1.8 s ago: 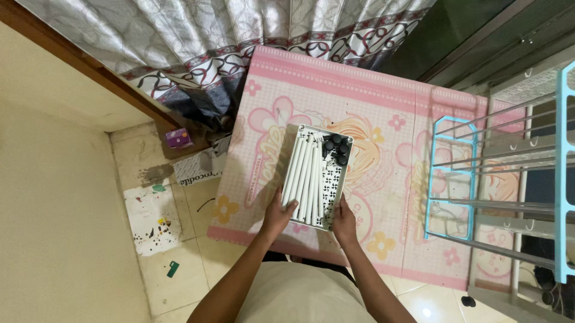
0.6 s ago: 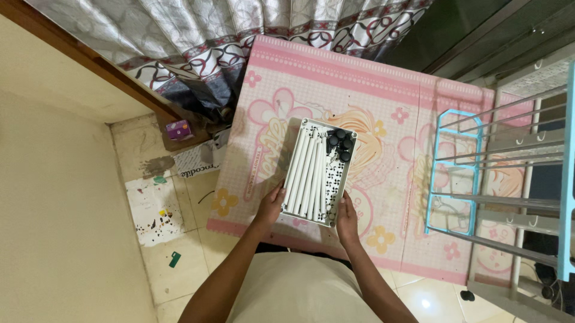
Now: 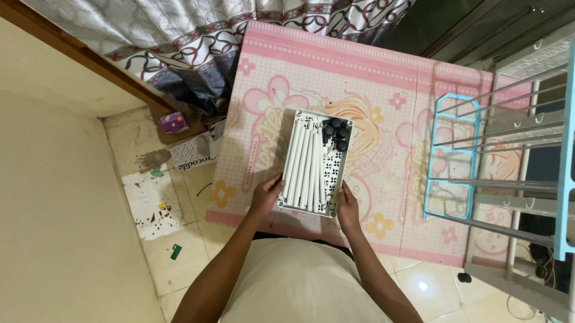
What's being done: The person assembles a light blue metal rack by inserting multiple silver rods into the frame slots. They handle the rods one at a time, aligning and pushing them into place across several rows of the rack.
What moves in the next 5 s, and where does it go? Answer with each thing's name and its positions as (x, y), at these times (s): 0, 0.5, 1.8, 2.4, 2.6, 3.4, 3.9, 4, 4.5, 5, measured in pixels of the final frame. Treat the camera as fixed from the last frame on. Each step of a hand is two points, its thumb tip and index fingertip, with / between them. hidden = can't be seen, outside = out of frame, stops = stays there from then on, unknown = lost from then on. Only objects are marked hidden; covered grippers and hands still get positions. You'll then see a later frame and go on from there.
white basket stack with tubes and wheels: (315, 163) (317, 160) (320, 163) (318, 160) (317, 159) (304, 156) (279, 105) (276, 97) (272, 78) (274, 70)
left hand: (283, 183)/(282, 175) (285, 179)/(282, 170) (284, 176)/(284, 166) (284, 176)/(285, 163) (281, 174)/(283, 163) (267, 173)/(273, 169) (240, 126)/(245, 127) (237, 116)/(244, 118) (233, 96)/(245, 103) (236, 156)/(229, 144)
right hand: (340, 189)/(340, 180) (340, 188)/(342, 179) (343, 184)/(341, 186) (336, 185)/(342, 174) (339, 179)/(340, 171) (331, 182)/(317, 179) (306, 130)/(291, 138) (303, 121)/(289, 130) (299, 106)/(287, 112) (301, 166)/(309, 148)

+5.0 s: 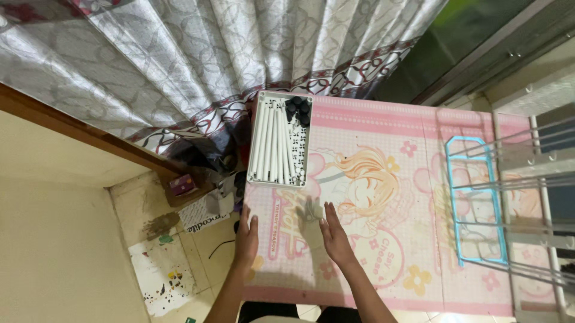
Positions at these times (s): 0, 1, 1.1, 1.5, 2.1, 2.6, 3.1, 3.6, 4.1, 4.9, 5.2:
light blue rack with silver rods: (512, 205) (512, 205) (512, 205) (536, 178) (495, 187) (395, 198) (384, 198) (399, 204) (400, 201) stops
silver metal rod: hidden hidden hidden hidden hidden (441, 286) (426, 292) (445, 296) (442, 291) stops
silver metal rod: hidden hidden hidden hidden hidden (441, 236) (424, 243) (443, 250) (436, 244) (432, 242) (430, 243)
left hand: (255, 217)/(247, 205) (451, 272)/(449, 253) (480, 273)/(480, 252) (523, 273)/(522, 247) (498, 273)/(515, 268) (437, 294)/(450, 288) (424, 300)/(434, 290) (384, 311)/(381, 295) (365, 299)/(358, 284) (357, 291)/(355, 281) (357, 285)/(353, 277)
right hand: (321, 222)/(327, 203) (563, 297)/(566, 276) outside outside outside (516, 286)/(517, 264) (491, 289)/(491, 269) (500, 285)/(507, 268) (395, 300)/(389, 288) (372, 300)/(368, 292) (371, 302)/(370, 296)

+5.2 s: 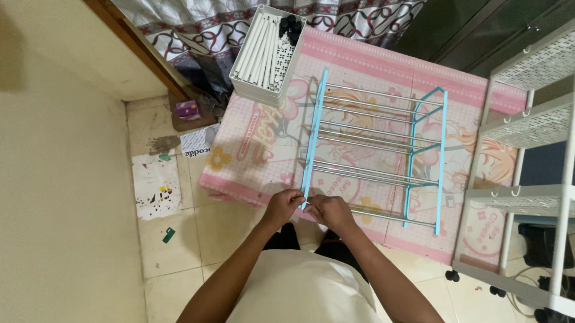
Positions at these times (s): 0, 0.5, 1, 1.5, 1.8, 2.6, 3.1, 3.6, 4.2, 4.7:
left hand: (303, 200)/(302, 196) (303, 201)/(302, 199) (303, 202)/(301, 199) (300, 201)/(299, 198) (300, 201)/(299, 199) (304, 190)/(301, 181) (312, 175)/(307, 160) stops
right hand: (307, 210)/(308, 206) (308, 211)/(307, 206) (306, 211)/(306, 208) (305, 210)/(305, 207) (304, 211)/(305, 207) (316, 199)/(318, 189) (321, 168)/(318, 158) (315, 164)/(313, 159) (312, 163)/(313, 163) (319, 164)/(317, 158)

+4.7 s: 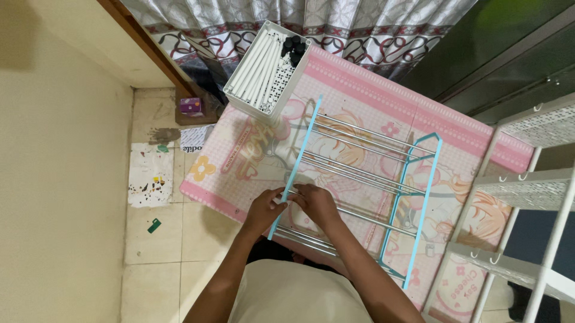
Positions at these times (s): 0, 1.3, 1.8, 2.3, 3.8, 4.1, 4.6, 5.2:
light blue rack with silver rods: (355, 189) (360, 194) (359, 197) (372, 194) (376, 199) stops
silver metal rod: (354, 213) (353, 220) (348, 222) (364, 216) stops
left hand: (286, 205)/(284, 187) (378, 283)/(382, 272) (367, 283)/(370, 281) (375, 278)/(383, 277) (412, 300)/(405, 292) (406, 295)/(401, 290) (406, 296)/(407, 287) (413, 299)/(405, 292)
right hand: (293, 197)/(293, 190) (413, 278)/(420, 269) (404, 283)/(409, 272) (413, 278)/(414, 268) (421, 302)/(424, 274) (417, 298)/(421, 273) (417, 294)/(421, 272) (412, 309)/(423, 281)

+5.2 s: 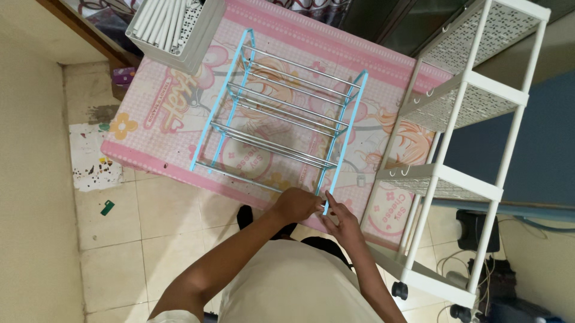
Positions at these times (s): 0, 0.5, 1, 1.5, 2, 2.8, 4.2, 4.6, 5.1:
silver metal rod: (261, 185) (261, 185) (259, 181) (263, 184) (265, 183) (208, 131) (155, 112) (157, 97) (168, 90)
left hand: (322, 210)/(317, 206) (323, 210)/(320, 206) (321, 207)/(311, 203) (306, 207)/(313, 203) (255, 187)/(262, 181) (135, 144)/(140, 134) (108, 141)/(106, 138) (125, 132)/(123, 127) (138, 123)/(134, 115)
right hand: (321, 219)/(328, 190) (322, 216)/(328, 190) (318, 214)/(326, 190) (321, 210)/(323, 199) (328, 204)/(326, 206) (259, 115)/(266, 111) (188, 93)/(194, 74) (182, 90)/(193, 74) (167, 92)/(177, 81)

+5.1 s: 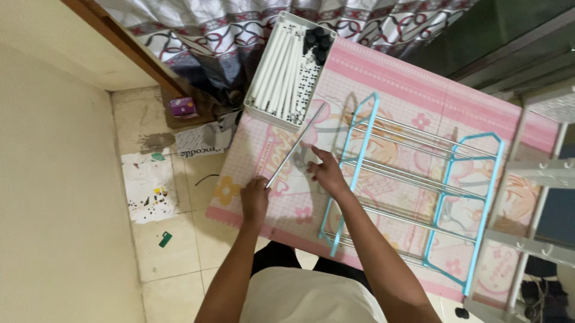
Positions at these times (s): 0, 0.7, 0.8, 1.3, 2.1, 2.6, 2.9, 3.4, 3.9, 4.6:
light blue rack with silver rods: (411, 190) (414, 192) (415, 192) (422, 189) (403, 188) (406, 187) (410, 189) (416, 190) (437, 195) (451, 202)
silver metal rod: (411, 221) (411, 221) (415, 220) (416, 218) (394, 211) (387, 211) (388, 211) (388, 211) (406, 217) (420, 216)
left hand: (269, 189)/(266, 183) (351, 225)/(343, 202) (358, 226)/(349, 201) (367, 224)/(371, 204) (458, 241)/(464, 232) (474, 240)/(474, 236) (478, 242)/(472, 237) (481, 243)/(471, 237) (487, 249)/(488, 246) (430, 233)/(440, 224)
right hand: (309, 164)/(313, 148) (374, 207)/(372, 197) (370, 210)/(369, 200) (386, 216)/(382, 207) (490, 244)/(491, 232) (475, 249)/(473, 233) (475, 249)/(471, 233) (472, 249)/(470, 232) (496, 253)/(507, 237) (526, 234)/(531, 230)

